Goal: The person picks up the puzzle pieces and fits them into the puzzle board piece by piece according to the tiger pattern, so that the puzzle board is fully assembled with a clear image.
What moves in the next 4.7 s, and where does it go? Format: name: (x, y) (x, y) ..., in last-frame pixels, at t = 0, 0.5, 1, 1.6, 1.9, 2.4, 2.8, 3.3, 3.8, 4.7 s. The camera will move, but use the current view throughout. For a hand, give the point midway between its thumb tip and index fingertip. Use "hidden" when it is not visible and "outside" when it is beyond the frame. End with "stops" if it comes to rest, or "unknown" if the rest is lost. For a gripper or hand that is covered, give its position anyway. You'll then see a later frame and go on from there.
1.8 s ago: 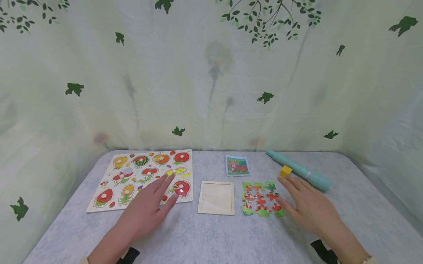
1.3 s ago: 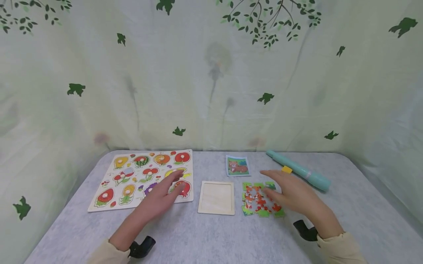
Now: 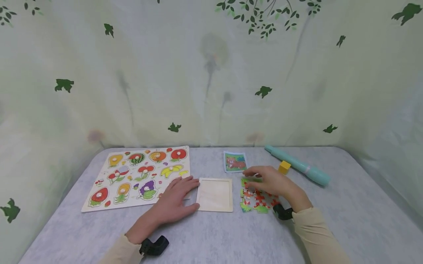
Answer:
green and orange corner puzzle piece: (245, 183) (245, 183) (244, 182) (244, 182) (243, 181) (238, 177) (230, 176) (223, 177) (215, 177) (207, 183)
right hand: (239, 181) (240, 183) (238, 181) (239, 181) (238, 179) (232, 176) (225, 176) (216, 177) (210, 178) (202, 185)

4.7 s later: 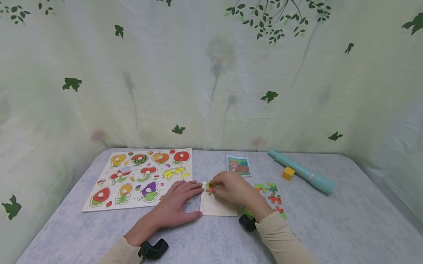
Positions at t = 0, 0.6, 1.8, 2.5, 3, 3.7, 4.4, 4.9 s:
right hand: (205, 188) (203, 190) (203, 191) (203, 185) (208, 184) (219, 183) (230, 178) (237, 177)

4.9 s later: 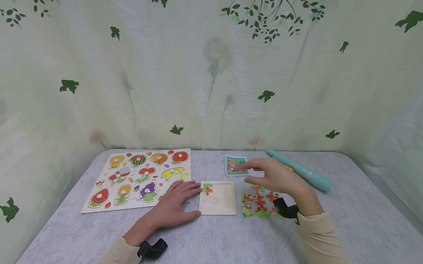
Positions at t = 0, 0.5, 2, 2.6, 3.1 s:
right hand: (235, 176) (242, 175) (252, 187) stops

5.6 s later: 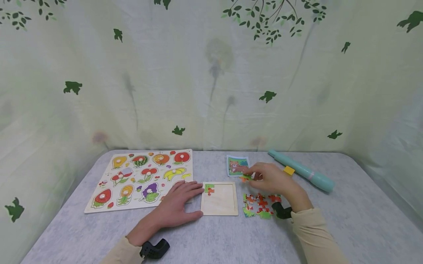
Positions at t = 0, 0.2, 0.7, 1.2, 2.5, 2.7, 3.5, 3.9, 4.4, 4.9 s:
green and orange edge puzzle piece: (247, 177) (245, 178) (241, 178) (237, 180) (224, 187) (222, 187) stops
right hand: (241, 179) (239, 179) (235, 178) (232, 182) (219, 188) (217, 189) (213, 190) stops

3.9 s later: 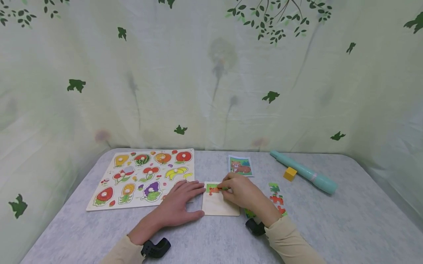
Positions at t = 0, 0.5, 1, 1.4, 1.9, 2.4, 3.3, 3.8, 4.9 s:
right hand: (213, 190) (213, 190) (214, 189) (216, 186) (219, 181) (225, 177) (237, 177) (246, 175) (257, 177)

